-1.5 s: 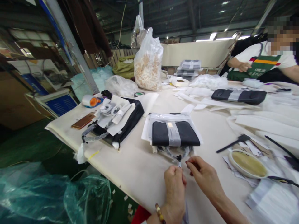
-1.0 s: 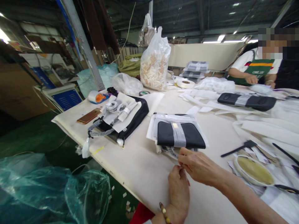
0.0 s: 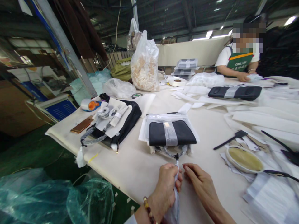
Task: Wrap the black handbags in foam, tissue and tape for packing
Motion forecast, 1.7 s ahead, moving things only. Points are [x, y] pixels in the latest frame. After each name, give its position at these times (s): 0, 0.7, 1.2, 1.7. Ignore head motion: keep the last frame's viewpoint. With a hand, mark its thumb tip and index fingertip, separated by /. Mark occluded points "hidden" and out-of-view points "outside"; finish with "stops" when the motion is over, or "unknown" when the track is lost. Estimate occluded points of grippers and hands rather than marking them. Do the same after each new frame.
left hand: [179, 168]/[180, 169] [190, 172]/[186, 173] [194, 187]/[189, 187] [167, 177]/[168, 168]
right hand: [184, 167]/[182, 169] [175, 161]/[172, 167] [177, 171]/[175, 179] [202, 187]/[195, 182]

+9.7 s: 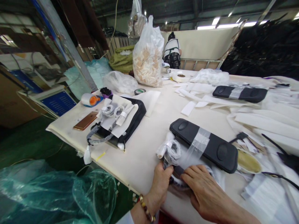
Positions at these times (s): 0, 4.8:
right hand: [191, 189]/[182, 186] [247, 141]/[252, 141]

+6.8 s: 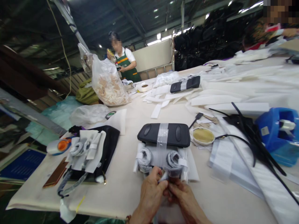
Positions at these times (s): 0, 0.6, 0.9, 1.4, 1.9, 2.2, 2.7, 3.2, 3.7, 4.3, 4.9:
small brown and white paper slip: [164, 177] [163, 178] [164, 177] [164, 177] [164, 178] [167, 179] [169, 183] [168, 180] [168, 179] [166, 177] [166, 177]
right hand: [167, 182]/[163, 181] [167, 181]/[167, 183] [167, 181]/[167, 183] [167, 181]/[166, 178] [168, 177]/[164, 177] [169, 174]/[166, 180] [171, 181]/[168, 177] [169, 181]/[167, 179] [169, 181]/[169, 177] [170, 180]/[171, 178] [168, 180]/[168, 181]

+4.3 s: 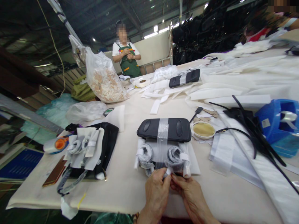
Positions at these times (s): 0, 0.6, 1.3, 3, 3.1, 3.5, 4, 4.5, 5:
small piece of clear tape: hidden hidden hidden [298, 133] [298, 137] outside [178, 191] [172, 176] [170, 176]
right hand: [172, 175]/[173, 173] [171, 175]/[170, 176] [175, 177]/[179, 179] outside unknown

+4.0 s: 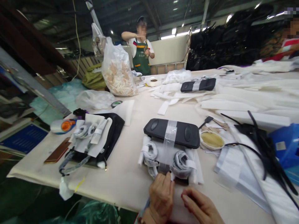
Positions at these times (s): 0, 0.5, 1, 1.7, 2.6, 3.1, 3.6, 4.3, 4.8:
black handbag with taped flap and wrapped straps: [170, 150] [170, 149] [170, 149] [171, 148] [170, 147] [170, 147] [168, 140] [165, 146] [165, 146]
small brown and white paper slip: [172, 177] [173, 176] [172, 177] [174, 175] [176, 173] [174, 176] [187, 161] hidden hidden
small piece of clear tape: [182, 195] [176, 178] [173, 178] [174, 176] [176, 175] hidden hidden hidden hidden
left hand: [172, 180]/[173, 173] [171, 180]/[172, 174] [171, 180]/[171, 174] [172, 179]/[173, 173] [174, 175]/[176, 175] [158, 186]/[166, 175] [162, 170]/[171, 159] [186, 179]/[183, 176] [182, 177]/[179, 174]
right hand: [181, 192]/[181, 202] [176, 181]/[174, 187] [175, 176]/[174, 184] [178, 179]/[175, 183] [179, 175]/[176, 172] [179, 178]/[176, 177] [190, 155]/[191, 158] [187, 178]/[183, 179] [190, 173]/[187, 177]

